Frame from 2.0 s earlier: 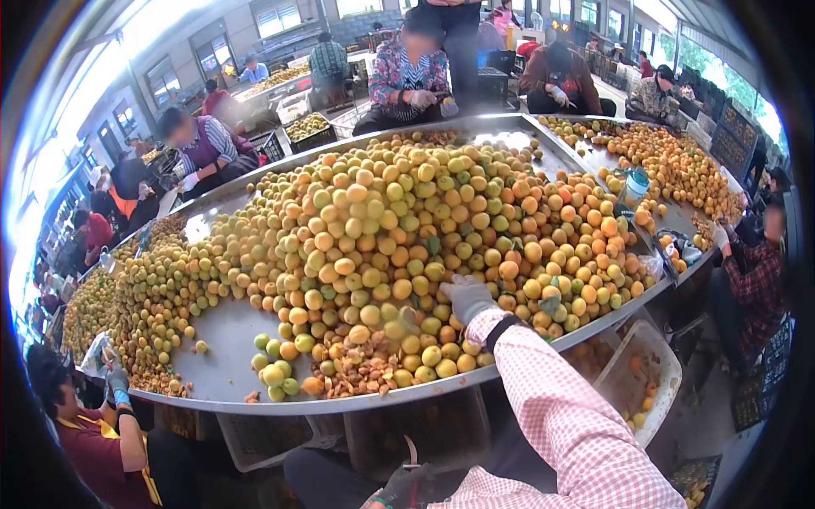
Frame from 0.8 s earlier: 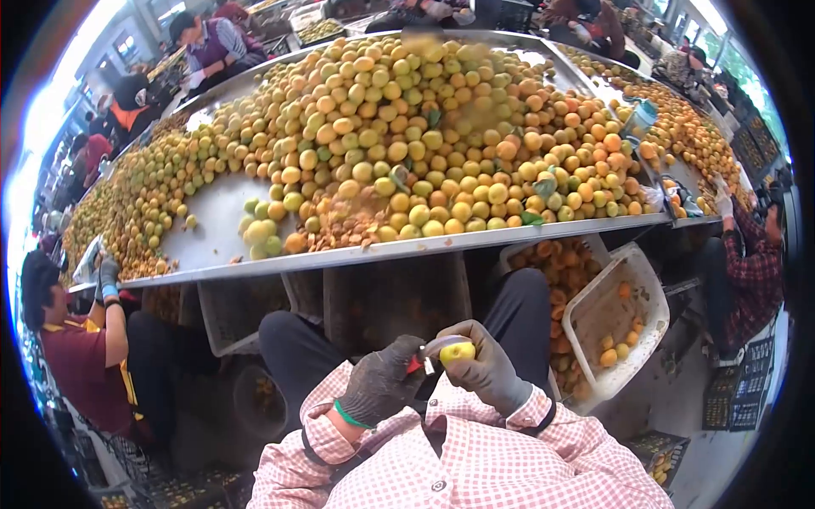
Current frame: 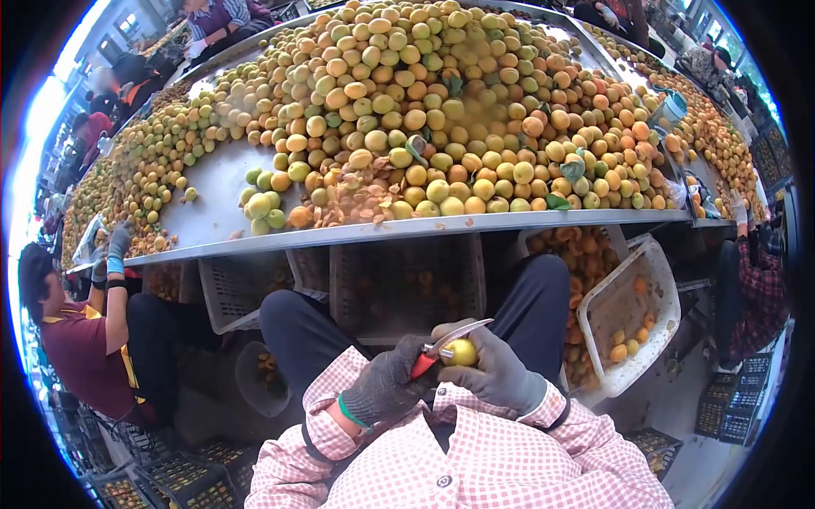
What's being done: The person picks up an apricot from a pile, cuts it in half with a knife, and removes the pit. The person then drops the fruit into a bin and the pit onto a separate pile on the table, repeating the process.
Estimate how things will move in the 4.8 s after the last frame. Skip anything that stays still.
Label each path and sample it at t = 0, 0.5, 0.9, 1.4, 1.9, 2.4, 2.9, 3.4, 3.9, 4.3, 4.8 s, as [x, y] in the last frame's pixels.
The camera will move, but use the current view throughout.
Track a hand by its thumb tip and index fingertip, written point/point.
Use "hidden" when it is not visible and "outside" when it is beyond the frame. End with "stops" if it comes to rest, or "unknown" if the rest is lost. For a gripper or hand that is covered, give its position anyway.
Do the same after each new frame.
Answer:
red-handled curved knife: [434, 350] [439, 373] [440, 346] [419, 348] [428, 386] [427, 340] [429, 350] [430, 337] [421, 346] [427, 339] [429, 370]
yellow apricot: [460, 352] [453, 372] [452, 345] [481, 337] [470, 369] [456, 335] [468, 338] [474, 301] [488, 309] [471, 332] [468, 358]
left hand: [437, 376]/[429, 347] [433, 391]/[433, 368] [436, 366]/[436, 337] [427, 376]/[422, 340] [425, 407]/[422, 382] [425, 357]/[417, 338] [441, 359]/[430, 343] [452, 359]/[441, 342] [431, 363]/[418, 345] [431, 359]/[423, 344] [424, 386]/[428, 359]
right hand: [441, 380]/[440, 339] [436, 387]/[436, 351] [438, 358]/[440, 330] [461, 366]/[467, 321] [446, 400]/[458, 357] [432, 359]/[445, 314] [458, 360]/[453, 331] [472, 344]/[470, 277] [492, 338]/[480, 280] [450, 359]/[460, 313] [443, 386]/[455, 346]

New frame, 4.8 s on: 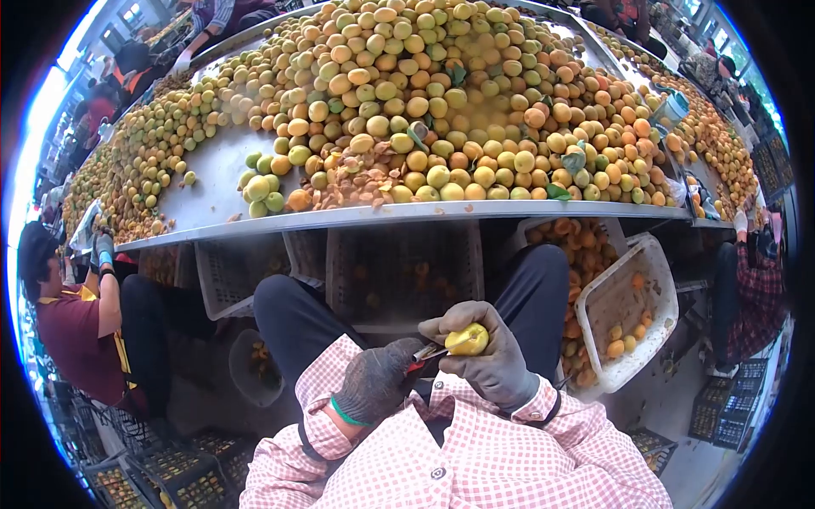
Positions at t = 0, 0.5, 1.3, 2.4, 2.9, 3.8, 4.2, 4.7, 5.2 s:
red-handled curved knife: [425, 355] [431, 331] [404, 311] [448, 323] [456, 350] [470, 311] [449, 277] [429, 269] [444, 338]
yellow apricot: [467, 340] [465, 320] [506, 269] [452, 333] [468, 341] [464, 327] [476, 329] [485, 295] [494, 323]
left hand: [420, 372]/[425, 343] [427, 342]/[425, 315] [421, 323]/[411, 312] [461, 362]/[450, 292] [476, 366]/[476, 314] [486, 338]/[481, 277] [479, 299]/[478, 283] [451, 301]/[447, 275] [436, 349]/[443, 321]
right hand: [441, 369]/[454, 327] [443, 342]/[449, 296] [514, 260]/[498, 249] [435, 333]/[430, 315] [435, 342]/[451, 316] [454, 312]/[450, 294] [496, 311]/[489, 311] [490, 293]/[471, 280] [466, 347]/[483, 305]

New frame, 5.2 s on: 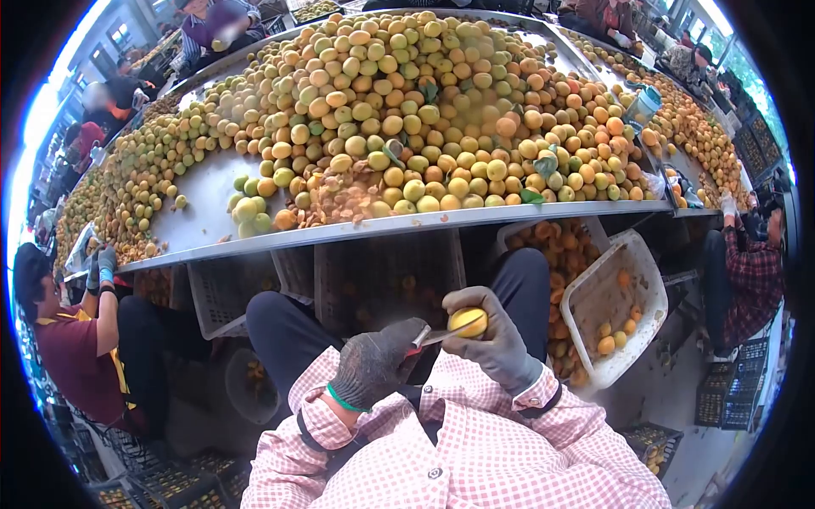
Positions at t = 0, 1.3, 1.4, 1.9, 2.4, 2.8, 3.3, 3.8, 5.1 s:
red-handled curved knife: [423, 340] [424, 356] [425, 351] [430, 309] [432, 312] [427, 307] [424, 311] [446, 330] [436, 307]
yellow apricot: [467, 322] [466, 345] [466, 342] [467, 299] [463, 303] [450, 295] [456, 311] [449, 351] [458, 343]
left hand: [416, 351]/[421, 324] [413, 371]/[426, 345] [418, 361]/[427, 336] [427, 335]/[429, 301] [428, 338]/[427, 304] [427, 339]/[421, 308] [441, 336]/[424, 305] [464, 376]/[454, 307] [459, 316]/[453, 284]
right hand: [442, 347]/[456, 306] [441, 377]/[446, 333] [446, 370]/[450, 322] [461, 330]/[450, 273] [456, 332]/[452, 274] [467, 295]/[443, 273] [475, 295]/[452, 294] [425, 362]/[434, 324] [474, 314]/[465, 318]

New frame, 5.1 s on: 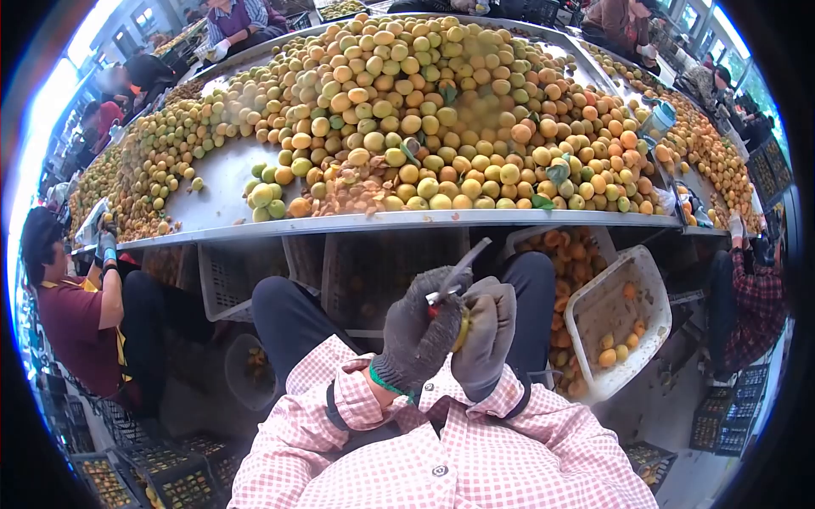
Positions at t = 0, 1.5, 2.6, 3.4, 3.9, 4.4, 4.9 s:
red-handled curved knife: [441, 294] [466, 311] [427, 217] [404, 186] stops
yellow apricot: [460, 331] [454, 326] [472, 243] [454, 275] [476, 298] [470, 309] [466, 332]
left hand: [462, 303]/[458, 272] [463, 347]/[471, 291] [451, 218]/[433, 207] [452, 284]/[448, 249] [473, 314]/[458, 289] [472, 281]/[459, 279] [466, 355]/[470, 308]
right hand: [477, 304]/[468, 308] [437, 323]/[436, 294] [485, 219]/[468, 239] [452, 232]/[428, 232] [474, 271]/[453, 280] [477, 286]/[465, 298] [434, 341]/[449, 282]

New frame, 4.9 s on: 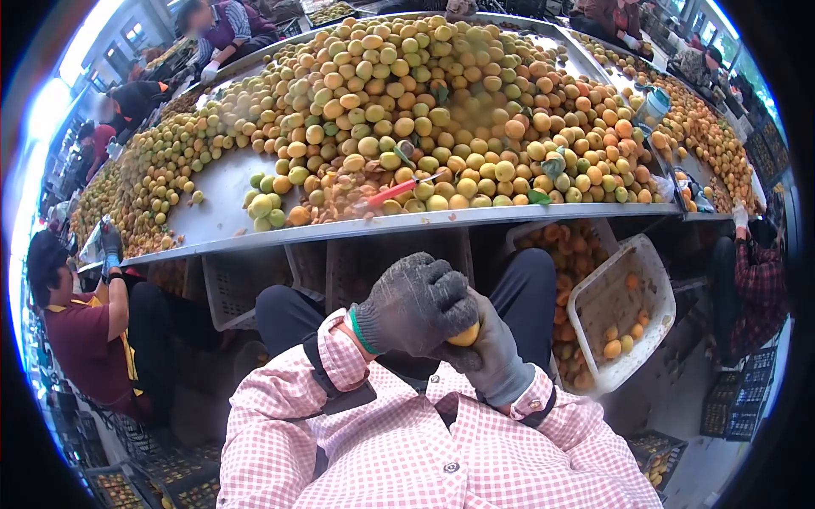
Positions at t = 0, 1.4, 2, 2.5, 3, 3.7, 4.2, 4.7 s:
red-handled curved knife: [401, 190] [401, 190] [404, 186] [379, 157] [385, 253] [370, 267] [360, 286] [365, 281]
yellow apricot: [463, 332] [474, 276] [475, 285] [442, 261] [428, 331] [439, 342] stops
left hand: [464, 355]/[465, 309] [445, 275]/[443, 249] [398, 197]/[385, 172] [399, 174]/[401, 166] [415, 277]/[420, 278] [391, 264]/[408, 268] [382, 276]/[392, 297] [389, 283]/[407, 289]
right hand: [433, 343]/[446, 284] [491, 252]/[464, 248] [480, 268]/[466, 262] [442, 241]/[421, 237] [426, 305]/[408, 312] [433, 342]/[426, 324] [425, 353]/[424, 329] [430, 350]/[429, 331]

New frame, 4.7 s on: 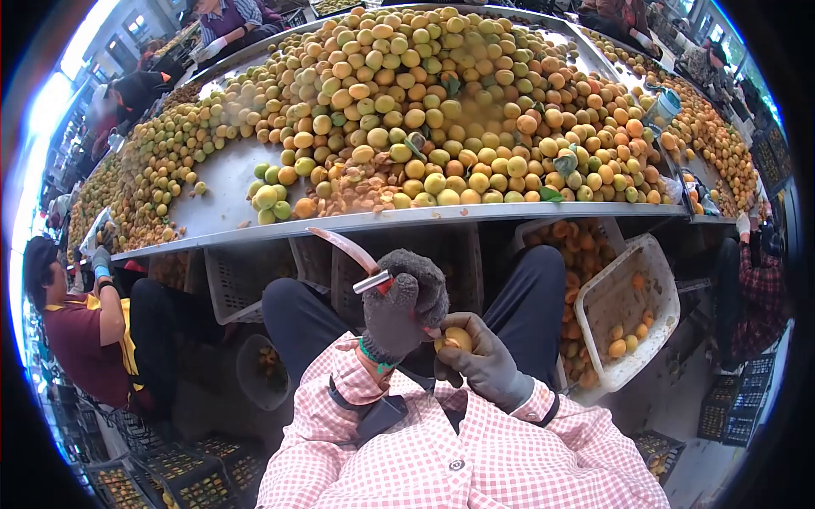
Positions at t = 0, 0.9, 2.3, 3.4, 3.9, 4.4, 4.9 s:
red-handled curved knife: [378, 279] [393, 280] [378, 272] [352, 246] [341, 240] [302, 252] [313, 282]
yellow apricot: [455, 341] [461, 345] [454, 352] [426, 302] [416, 297] [423, 299] [412, 307]
left hand: [408, 283]/[425, 289] [416, 275]/[429, 287] [391, 248]/[411, 264] [371, 236]/[389, 246] [356, 232]/[372, 240] [317, 248]/[335, 254] [318, 271]/[333, 278]
right hand: [444, 350]/[442, 330] [452, 351]/[449, 330] [452, 351]/[447, 333] [414, 304]/[422, 284] [408, 286]/[406, 289] [425, 263]/[409, 286] [407, 272]/[403, 287]

